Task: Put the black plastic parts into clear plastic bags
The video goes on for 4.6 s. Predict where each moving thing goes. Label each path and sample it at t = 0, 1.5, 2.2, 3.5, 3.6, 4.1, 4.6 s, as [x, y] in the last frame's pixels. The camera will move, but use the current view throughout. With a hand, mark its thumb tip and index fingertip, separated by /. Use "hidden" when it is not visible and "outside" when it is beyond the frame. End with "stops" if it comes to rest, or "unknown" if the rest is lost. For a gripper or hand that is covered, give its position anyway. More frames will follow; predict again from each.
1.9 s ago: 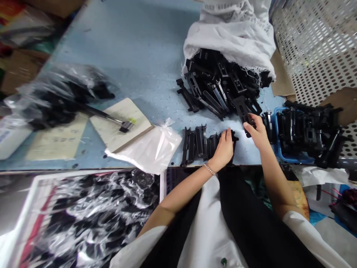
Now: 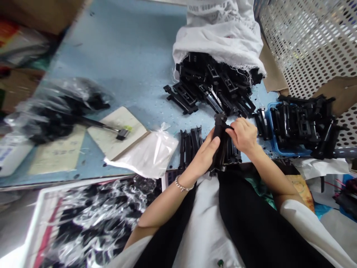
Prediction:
pair of black plastic parts: [185, 149] [185, 149] [185, 149] [183, 141] [177, 141] [164, 141] [182, 130]
left hand: [219, 135]/[223, 124] [221, 168]/[220, 144] [215, 174]/[220, 150] [184, 155]/[178, 145] [175, 153]/[173, 143] [167, 162]/[143, 144] [165, 162]/[159, 150]
right hand: [225, 127]/[227, 128] [247, 136]/[248, 132] [233, 123]/[235, 110] [202, 108]/[195, 99] [196, 116]/[188, 108] [191, 145]/[189, 130] [182, 144]/[187, 140]

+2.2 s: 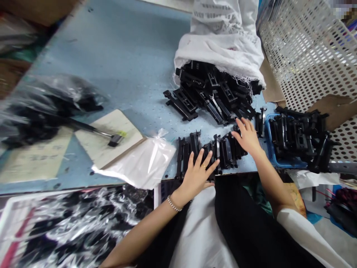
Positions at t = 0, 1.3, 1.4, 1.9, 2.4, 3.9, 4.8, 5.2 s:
pair of black plastic parts: [183, 155] [182, 150] [176, 150] [164, 153] [183, 143] [153, 170] [141, 158] [44, 90]
clear plastic bag: hidden hidden hidden hidden [129, 172] [140, 166] [133, 157] [39, 85]
left hand: [214, 185]/[219, 161] [182, 165]/[176, 153] [173, 163]/[171, 152] [165, 174]/[141, 156] [163, 174]/[157, 161] [130, 164]/[135, 156] [167, 182]/[167, 168] [87, 121]/[86, 120]
right hand: [233, 133]/[236, 120] [203, 117]/[197, 108] [198, 126]/[190, 117] [193, 159]/[191, 143] [183, 157]/[187, 151] [168, 167]/[166, 179] [167, 171]/[167, 167] [178, 156]/[172, 154]

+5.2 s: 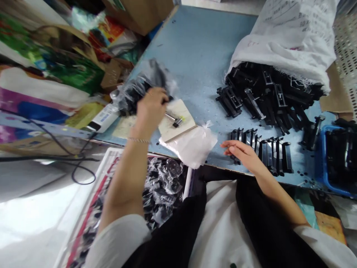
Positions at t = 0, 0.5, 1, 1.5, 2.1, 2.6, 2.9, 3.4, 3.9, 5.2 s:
pair of black plastic parts: [159, 80] [143, 93] [143, 93] [143, 93] [143, 93] hidden hidden hidden hidden hidden
pair of black plastic parts: [237, 139] [237, 149] [227, 134] [221, 153] [204, 136] [147, 88] [140, 95] [140, 95] [140, 95] hidden
pair of black plastic parts: [250, 141] [250, 141] [250, 141] [250, 141] [250, 141] [250, 141] [250, 147] [232, 134] [223, 133] [174, 103]
clear plastic bag: [158, 77] [143, 89] [143, 89] [143, 89] [143, 89] hidden hidden hidden hidden hidden
clear plastic bag: hidden [202, 141] [204, 141] [201, 141] [203, 134] [145, 84] [139, 91] [139, 91] [139, 91] hidden
clear plastic bag: hidden hidden hidden hidden hidden hidden [203, 141] [204, 143] [203, 142] [172, 98]
left hand: [171, 105]/[169, 104] [201, 138]/[196, 136] [201, 144]/[197, 143] [193, 147]/[199, 135] [212, 157]/[218, 146] [154, 87]/[151, 84] [203, 132]/[195, 131] [200, 143]/[196, 149] [194, 143]/[191, 142] [181, 117]/[184, 107]
right hand: [230, 146]/[222, 144] [236, 140]/[228, 139] [228, 143]/[224, 144] [227, 159]/[224, 161] [216, 151]/[213, 149] [257, 140]/[249, 137] [252, 137]/[241, 136] [233, 139]/[227, 138] [223, 139]/[223, 143] [228, 153]/[224, 144]

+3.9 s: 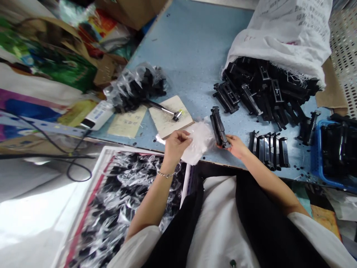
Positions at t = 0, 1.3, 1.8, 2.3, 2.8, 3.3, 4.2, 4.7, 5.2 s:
pair of black plastic parts: [219, 128] [169, 97] [134, 82] [139, 88] [139, 88] [139, 88] [139, 88] [139, 88] hidden
pair of black plastic parts: [257, 147] [257, 147] [257, 147] [250, 147] [227, 140] [243, 143] [236, 141] [232, 140] [138, 58]
clear plastic bag: [200, 137] [167, 91] [132, 73] [135, 78] [135, 78] [135, 78] [135, 78] [135, 78] hidden
clear plastic bag: hidden [215, 139] [215, 139] [218, 139] [217, 147] [223, 146] [231, 136] [231, 136] [136, 51]
left hand: [191, 140]/[188, 139] [177, 113]/[179, 102] [154, 94]/[145, 94] [219, 145]/[218, 147] [217, 146]/[214, 147] [213, 146]/[223, 140] [240, 167]/[233, 139] [235, 156]/[225, 131] [160, 90]/[154, 73]
right hand: [220, 135]/[220, 139] [225, 148]/[221, 140] [268, 141]/[255, 136] [251, 153]/[252, 144] [225, 149]/[224, 147] [240, 149]/[240, 148] [237, 149]/[238, 149] [238, 144]/[231, 140] [244, 152]/[237, 148]

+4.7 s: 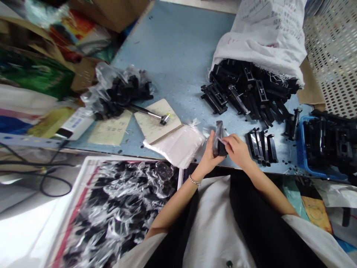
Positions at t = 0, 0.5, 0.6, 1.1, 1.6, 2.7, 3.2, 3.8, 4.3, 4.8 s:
pair of black plastic parts: [220, 139] [113, 60] [98, 57] [118, 82] [118, 82] [118, 82] [118, 82] hidden hidden hidden
pair of black plastic parts: [256, 145] [256, 145] [256, 145] [258, 145] [238, 129] [251, 142] [254, 157] [192, 78] [152, 76] [144, 86]
pair of black plastic parts: [270, 148] [270, 148] [270, 148] [270, 148] [270, 148] [270, 148] [270, 148] [270, 148] [271, 146] [243, 142]
clear plastic bag: [219, 136] [110, 53] [93, 47] [116, 75] [116, 75] [116, 75] [116, 75] hidden hidden hidden
clear plastic bag: hidden hidden hidden [197, 137] [191, 139] [227, 154] [250, 138] [191, 75] [151, 73] [143, 80]
left hand: [225, 155]/[213, 132] [142, 93]/[133, 75] [129, 79]/[119, 71] [188, 119]/[182, 122] [204, 142]/[203, 145] [224, 150]/[228, 148] [232, 150]/[239, 138] [200, 113]/[203, 111] [169, 94]/[166, 95] [189, 150]/[189, 147]
right hand: [227, 143]/[220, 140] [233, 151]/[226, 147] [235, 149]/[230, 146] [263, 139]/[250, 135] [241, 136]/[238, 136] [253, 149]/[249, 147] [250, 162]/[242, 166] [231, 141]/[227, 133] [262, 150]/[265, 143] [242, 154]/[241, 146]

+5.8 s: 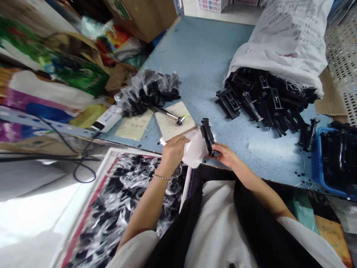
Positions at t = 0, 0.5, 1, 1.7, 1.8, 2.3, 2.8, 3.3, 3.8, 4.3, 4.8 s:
pair of black plastic parts: [209, 138] [214, 134] [226, 153] [186, 95] [165, 68] [168, 88] [172, 89] stops
clear plastic bag: [194, 147] [200, 144] [210, 143] [188, 93] [166, 64] [168, 83] [173, 84] stops
bunch of black plastic parts: [229, 103] [229, 103] [229, 103] [229, 103] [229, 103] [229, 103] [234, 106] [232, 107] [250, 137] [244, 139] [238, 137]
left hand: [185, 142]/[188, 141] [191, 145]/[198, 145] [213, 154]/[224, 141] [179, 96]/[184, 92] [163, 80]/[164, 72] [177, 96]/[172, 96] [219, 124]/[220, 116] [240, 105]/[236, 107] [254, 138]/[248, 138] [250, 129]/[250, 136] [243, 131]/[242, 133]
right hand: [212, 146]/[211, 146] [216, 144]/[214, 145] [235, 157]/[225, 159] [233, 150]/[228, 149] [232, 151]/[228, 151] [239, 141]/[236, 139] [236, 108]/[236, 104] [237, 118]/[236, 115] [255, 129]/[253, 118] [252, 146]/[249, 147] [243, 154]/[241, 159]

